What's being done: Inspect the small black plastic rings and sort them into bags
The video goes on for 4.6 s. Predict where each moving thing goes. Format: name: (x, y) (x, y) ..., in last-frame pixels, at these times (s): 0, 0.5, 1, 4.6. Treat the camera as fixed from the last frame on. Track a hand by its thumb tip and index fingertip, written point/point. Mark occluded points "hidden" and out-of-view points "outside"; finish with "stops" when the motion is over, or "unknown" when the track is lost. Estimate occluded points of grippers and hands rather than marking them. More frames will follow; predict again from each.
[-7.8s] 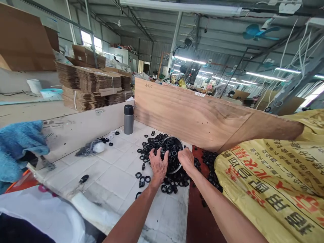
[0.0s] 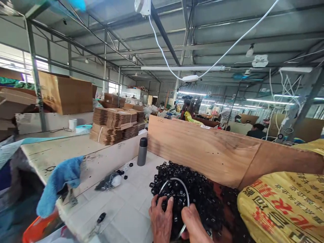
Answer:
steel bowl: (173, 208) (182, 162) (142, 214) (170, 221)
scoop of black plastic rings: (173, 201) (174, 182) hidden hidden
left hand: (169, 198)/(167, 198) (169, 187)/(167, 182) outside (165, 205)/(160, 200)
right hand: (183, 208)/(180, 209) (192, 171)/(192, 169) (165, 216)/(165, 194) outside/(170, 239)

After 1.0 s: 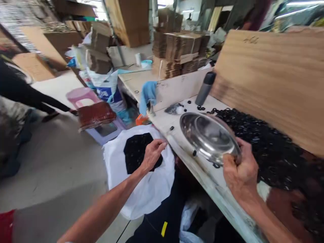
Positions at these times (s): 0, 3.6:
steel bowl: (209, 138) (234, 154)
left hand: (165, 146)/(167, 147) (225, 141)/(219, 136)
right hand: (229, 148)/(234, 133) (231, 170)/(229, 163)

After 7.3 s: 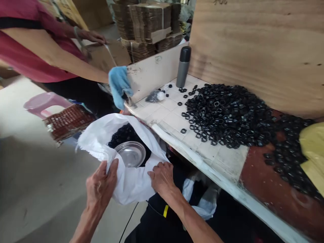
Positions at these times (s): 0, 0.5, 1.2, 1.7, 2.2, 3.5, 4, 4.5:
large white sack with red print: (126, 159) (146, 165) stops
yellow printed sack: (314, 154) (314, 154) outside outside stops

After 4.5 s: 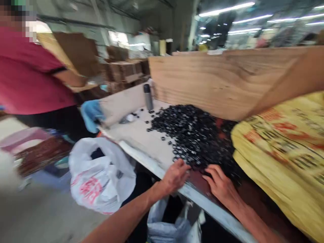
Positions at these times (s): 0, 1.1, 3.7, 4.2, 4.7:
small black plastic ring: hidden (206, 170) hidden hidden (198, 171)
left hand: (191, 176)/(195, 173) (201, 177)/(203, 177) unknown
right hand: (207, 177)/(205, 174) (214, 173)/(211, 170) unknown

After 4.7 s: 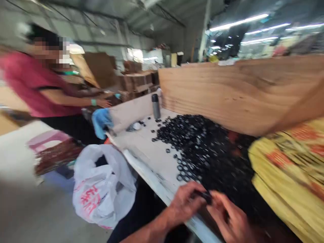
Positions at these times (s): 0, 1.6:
small black plastic ring: (205, 197) (163, 180)
left hand: (208, 205)/(208, 196) (164, 182)/(166, 179)

